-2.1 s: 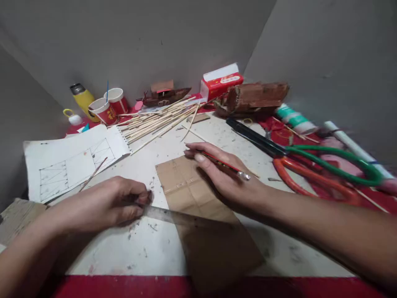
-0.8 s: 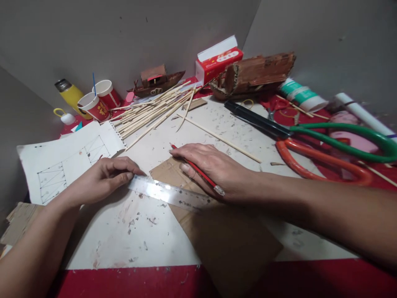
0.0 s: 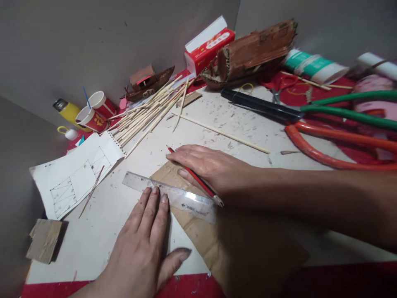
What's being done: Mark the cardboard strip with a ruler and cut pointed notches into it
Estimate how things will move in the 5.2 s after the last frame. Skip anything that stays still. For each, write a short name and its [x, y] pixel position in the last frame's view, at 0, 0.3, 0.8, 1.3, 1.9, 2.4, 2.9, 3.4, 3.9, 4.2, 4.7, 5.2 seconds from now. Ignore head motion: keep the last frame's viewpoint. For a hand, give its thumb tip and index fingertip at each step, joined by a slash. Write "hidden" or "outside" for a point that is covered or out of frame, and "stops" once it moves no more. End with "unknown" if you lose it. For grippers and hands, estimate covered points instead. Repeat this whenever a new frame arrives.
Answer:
left hand: [182, 246]/[168, 199] [182, 253]/[176, 201] [181, 256]/[178, 205] [180, 255]/[176, 203] [180, 256]/[175, 203] [180, 258]/[175, 204] [179, 259]/[174, 204] [177, 256]/[173, 207] [176, 250]/[172, 207] stops
right hand: [181, 174]/[167, 163] [184, 178]/[169, 169] [181, 177]/[167, 172] stops

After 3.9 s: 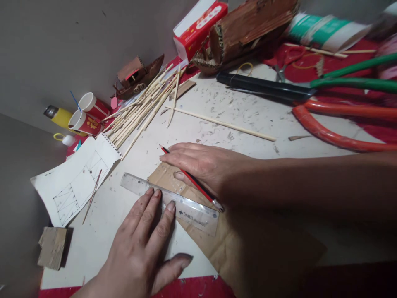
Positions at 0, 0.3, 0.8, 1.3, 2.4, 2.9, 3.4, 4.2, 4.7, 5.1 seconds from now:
red and black pencil: [190, 177] [191, 177] [191, 177] [192, 177] [220, 159] [211, 150] [209, 153] [204, 155] [204, 156] [208, 151]
left hand: [180, 252]/[172, 209] [181, 252]/[173, 208] [182, 251]/[174, 207] [182, 251]/[173, 208] [185, 255]/[175, 211] [182, 250]/[175, 205] [179, 249]/[176, 206] [175, 244]/[175, 203] stops
right hand: [176, 174]/[163, 169] [177, 175]/[163, 170] [176, 174]/[163, 171] [176, 176]/[162, 170] [174, 163]/[160, 156] [174, 154]/[161, 149] [173, 156]/[161, 150] [171, 157]/[159, 152] [170, 157]/[158, 153] [170, 151]/[158, 149]

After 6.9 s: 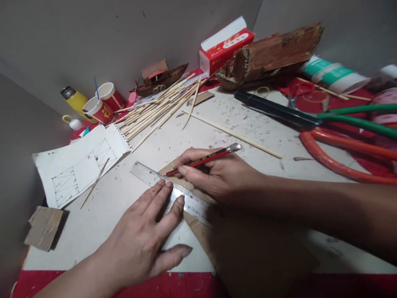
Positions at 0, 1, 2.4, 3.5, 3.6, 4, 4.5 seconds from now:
red and black pencil: [202, 161] [211, 145] [201, 161] [201, 160] [202, 158] [205, 148] [208, 147]
right hand: [181, 167]/[172, 176] [196, 163]/[205, 179] [181, 168]/[168, 172] [182, 168]/[167, 175] [184, 168]/[172, 178] [191, 163]/[185, 177] [195, 165]/[197, 181]

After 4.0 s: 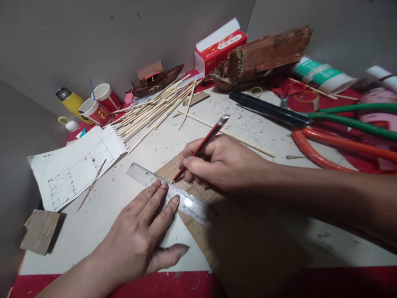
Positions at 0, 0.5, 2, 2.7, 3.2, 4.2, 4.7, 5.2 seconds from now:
clear plastic ruler: [168, 194] [168, 194] [166, 211] [158, 234] [154, 243] stops
marked brown cardboard strip: [225, 222] [225, 222] [225, 222] [218, 217] [230, 238] [196, 297] outside [60, 168]
red and black pencil: [200, 148] [203, 147] hidden [196, 153] [196, 160] hidden hidden hidden
left hand: [181, 247]/[177, 201] [181, 246]/[178, 200] [184, 252]/[176, 217] [145, 192]/[151, 177] [153, 200]/[160, 183] [150, 287]/[161, 266] unknown
right hand: [187, 163]/[181, 177] [191, 165]/[192, 181] unknown

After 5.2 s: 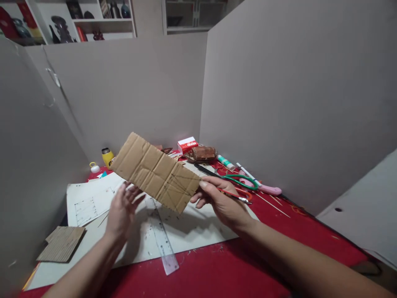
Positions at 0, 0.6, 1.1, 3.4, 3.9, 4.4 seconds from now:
marked brown cardboard strip: [156, 172] [149, 190] [149, 191] [147, 191] [127, 179] [130, 179]
red and black pencil: [226, 194] [209, 208] [200, 197] [175, 213] stops
large scissors with orange and green handles: [227, 180] [227, 180] [227, 180] hidden [205, 210] [203, 214]
left hand: [125, 181]/[132, 182] [153, 194]/[155, 191] [153, 197]/[154, 194] [151, 195]/[151, 192] [131, 185]/[130, 176] [134, 184]/[132, 176]
right hand: [197, 181]/[194, 186] [187, 198]/[181, 201] [189, 196]/[186, 190] unknown

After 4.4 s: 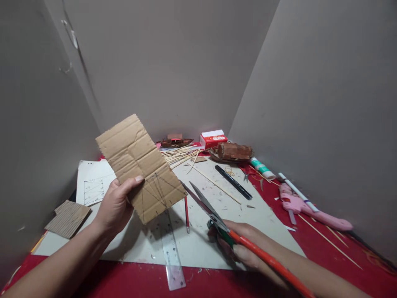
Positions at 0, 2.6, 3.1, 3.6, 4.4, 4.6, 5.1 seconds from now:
marked brown cardboard strip: [141, 169] [162, 160] [163, 160] [161, 155] [171, 156] [171, 153] [162, 145]
large scissors with orange and green handles: [228, 231] hidden [247, 210] [232, 228] [231, 222] [233, 225] [229, 234]
left hand: [144, 176]/[143, 165] [170, 174]/[168, 153] [167, 165]/[167, 160] [166, 160]/[170, 167] [183, 179]/[183, 177] [182, 178]/[179, 177] [183, 173]/[176, 169]

